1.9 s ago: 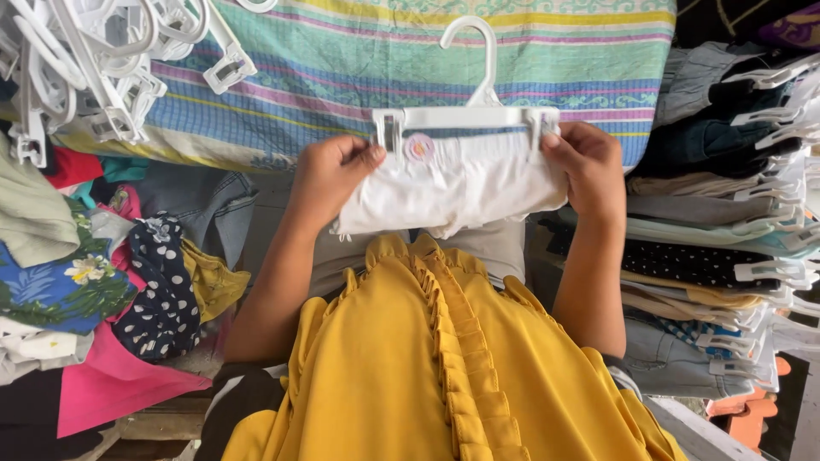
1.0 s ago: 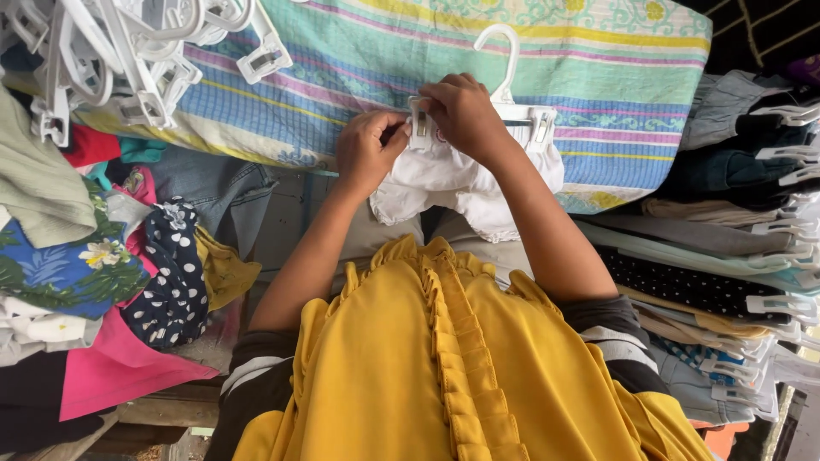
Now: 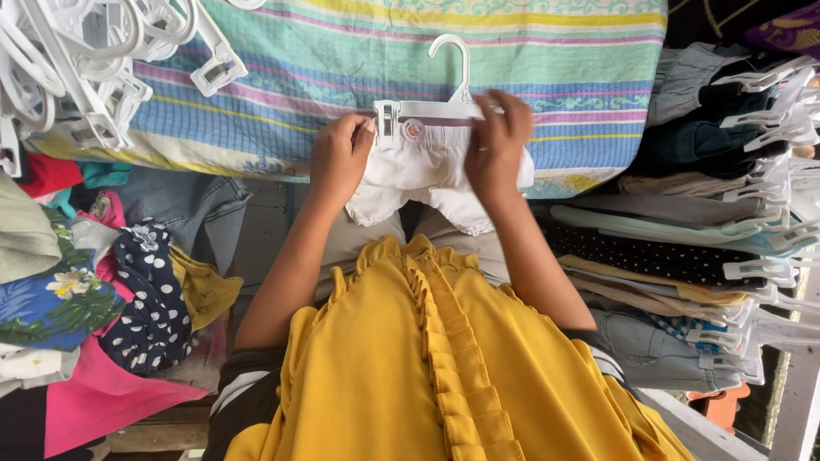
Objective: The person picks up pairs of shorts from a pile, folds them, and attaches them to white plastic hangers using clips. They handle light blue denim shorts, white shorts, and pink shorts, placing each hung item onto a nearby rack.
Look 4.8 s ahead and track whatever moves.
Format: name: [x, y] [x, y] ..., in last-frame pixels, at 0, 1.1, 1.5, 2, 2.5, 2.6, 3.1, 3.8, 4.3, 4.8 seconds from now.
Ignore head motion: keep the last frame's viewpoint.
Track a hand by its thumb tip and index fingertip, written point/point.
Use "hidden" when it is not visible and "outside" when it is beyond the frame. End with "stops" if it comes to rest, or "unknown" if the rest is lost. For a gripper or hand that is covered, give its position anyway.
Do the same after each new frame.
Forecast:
white shorts: [433, 169] [433, 84] [428, 107] [430, 98] [429, 102] [430, 103] [429, 103] [448, 99] [445, 103] [437, 103]
white plastic clip hanger: [446, 109] [449, 175] [441, 191] [437, 187] [437, 188] [437, 189] [434, 189] [473, 169] [485, 168] [485, 170]
left hand: [373, 124]/[372, 130] [374, 155]/[374, 163] [364, 169]/[375, 177] [474, 152]/[474, 166] [482, 165]/[477, 174] [482, 166]/[477, 176] [478, 170]/[476, 176] [382, 178]/[387, 185] [415, 178]/[414, 189] [416, 181]/[418, 194]
right hand: [475, 113]/[476, 90] [523, 165]/[522, 162] [501, 198]/[507, 182] [503, 182]/[488, 190] [500, 185]/[488, 193] [499, 186]/[489, 193] [501, 185]/[491, 192] [539, 154]/[527, 158] [455, 212]/[455, 202] [439, 199]/[434, 205]

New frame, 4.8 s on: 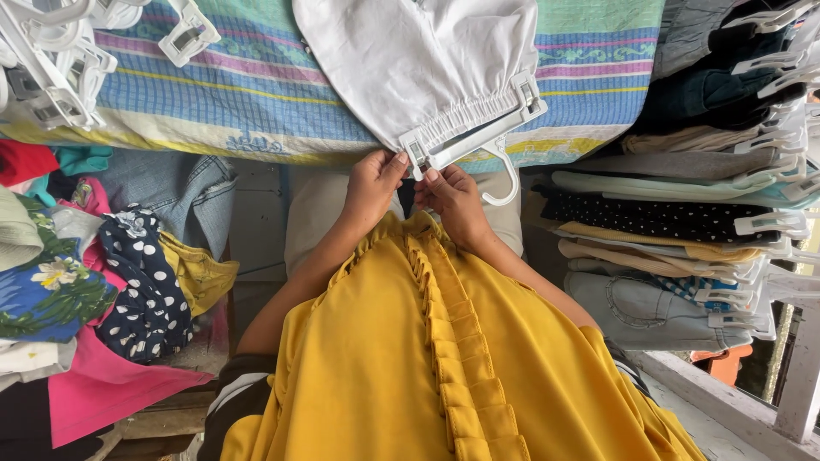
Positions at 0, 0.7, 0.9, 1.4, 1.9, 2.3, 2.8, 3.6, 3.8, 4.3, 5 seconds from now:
white shorts: [423, 67] [424, 71] [421, 67] [420, 64] [425, 67] [424, 66] [435, 68] [435, 72] [433, 74] [427, 76] [443, 44]
white plastic clip hanger: [477, 137] [490, 127] [489, 127] [492, 125] [491, 128] [499, 125] [498, 135] [491, 136] [490, 139] [494, 134] [478, 106]
left hand: [404, 152]/[408, 166] [412, 164]/[402, 177] [434, 151]/[419, 150] [434, 147]/[429, 151] [442, 150]/[429, 152] [478, 123]/[468, 115] [476, 128]/[475, 137] [411, 156]/[410, 169] [412, 158]/[411, 173] [414, 168]/[413, 178] [409, 103]/[408, 87]
right hand: [430, 170]/[425, 177] [439, 171]/[439, 182] [434, 173]/[435, 184] [433, 173]/[435, 187] [435, 171]/[436, 183] [430, 174]/[433, 184] [429, 182]/[424, 193] [440, 170]/[439, 181] [440, 171]/[437, 181] [441, 173]/[440, 184] [512, 144]/[542, 126]

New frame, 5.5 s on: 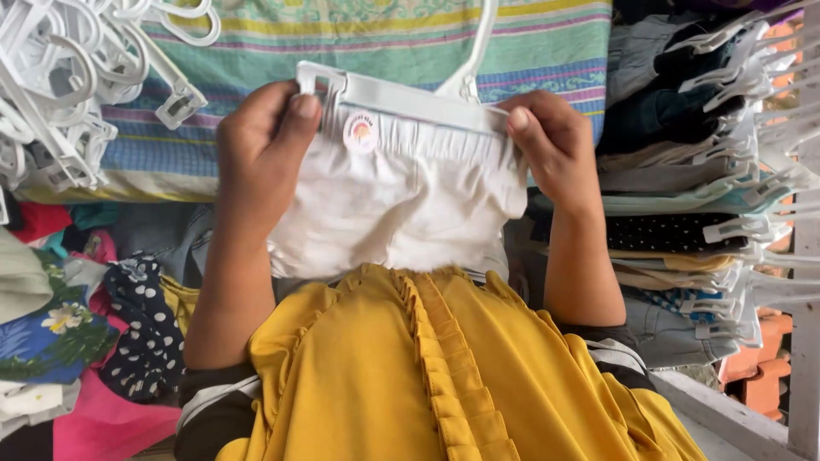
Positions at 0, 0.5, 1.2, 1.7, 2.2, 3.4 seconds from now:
white shorts: [404, 199] [405, 171] [449, 168] [587, 289] [724, 411] [657, 363]
white plastic clip hanger: [416, 105] [411, 101] [482, 113] [641, 255] [787, 384] hidden
left hand: [314, 99]/[323, 107] [347, 135]/[337, 106] [363, 154]/[354, 149] [366, 152]/[358, 157] [364, 151]/[357, 156] [346, 157]/[342, 161]
right hand: [511, 112]/[498, 115] [466, 92]/[466, 109] [552, 138]/[546, 127] unknown

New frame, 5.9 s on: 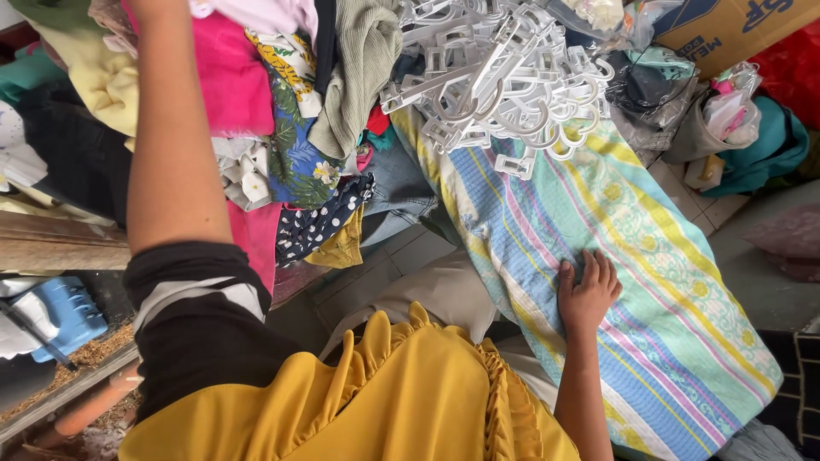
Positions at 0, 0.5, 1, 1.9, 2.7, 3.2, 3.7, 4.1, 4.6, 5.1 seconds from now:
pink shorts with yellow drawstring: hidden [343, 183] [651, 268] [592, 297] [592, 297] [609, 283] [587, 292] [599, 288] [615, 356] [577, 371]
right hand: [564, 263]/[586, 252] [562, 277]/[577, 264] [693, 340]/[701, 342] [723, 332]/[731, 321] [762, 309]/[741, 318] [673, 309]/[685, 303] [547, 371]/[546, 362] [619, 336]/[609, 319] [710, 417]/[745, 425] [707, 421]/[721, 411]

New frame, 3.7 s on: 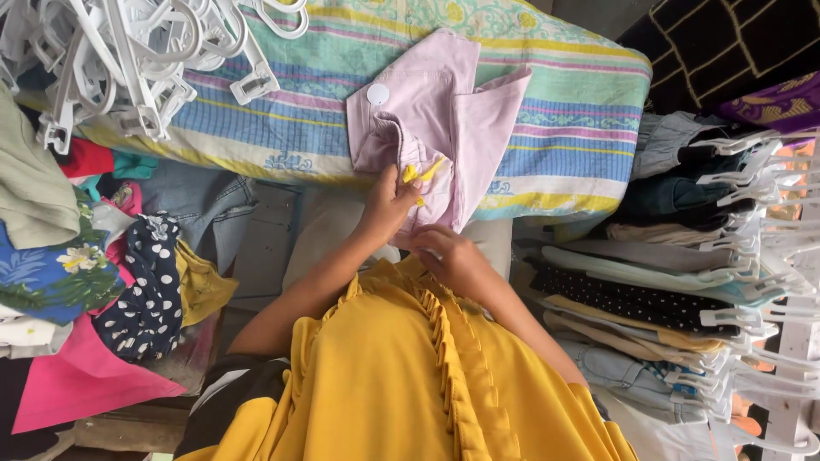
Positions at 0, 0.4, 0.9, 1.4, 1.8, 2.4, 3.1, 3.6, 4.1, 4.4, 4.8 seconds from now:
pink shorts with yellow drawstring: [436, 134] [421, 130] [448, 191] [432, 230] [421, 198] [426, 198] [422, 201] stops
left hand: [419, 181]/[411, 175] [437, 216]/[430, 187] [363, 218]/[350, 193] [341, 187]/[333, 144] [371, 132]/[365, 105] [361, 131]/[352, 123] [357, 130]/[350, 116] [341, 134]/[336, 119] outside [14, 38]/outside outside
right hand: [422, 247]/[414, 242] [436, 174]/[414, 167] [512, 200]/[539, 184] [532, 195]/[539, 175] [480, 140]/[489, 130] [505, 122]/[502, 123] [465, 142]/[473, 119] [448, 141]/[452, 130] stops

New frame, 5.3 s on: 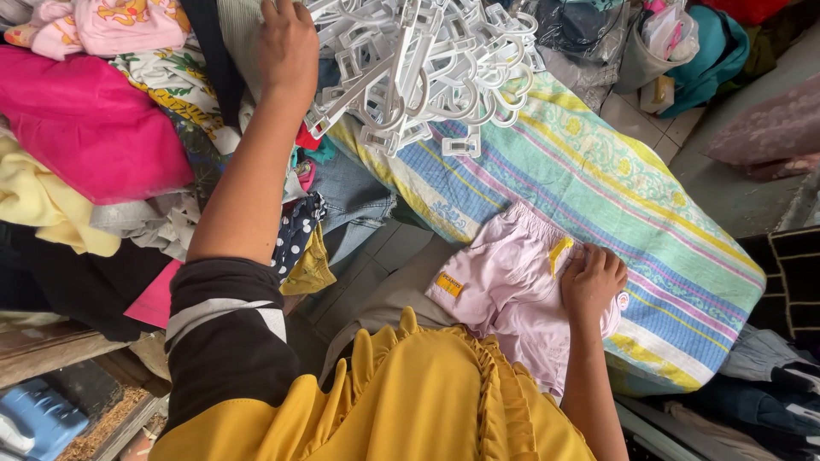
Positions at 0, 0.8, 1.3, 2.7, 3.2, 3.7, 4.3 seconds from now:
white plastic clip hanger: hidden outside [497, 125] [607, 193] [611, 206] stops
left hand: [291, 35]/[293, 8] [278, 36]/outside [437, 198]/[442, 175] [507, 260]/[522, 241] [513, 205]/[518, 190] [523, 210]/[522, 204] [521, 215]/[519, 206]
right hand: [582, 254]/[587, 247] [584, 257]/[588, 248] [592, 256]/[594, 252] [652, 233]/[637, 210] [623, 268]/[621, 250] [629, 261]/[630, 260] [618, 260]/[621, 257]

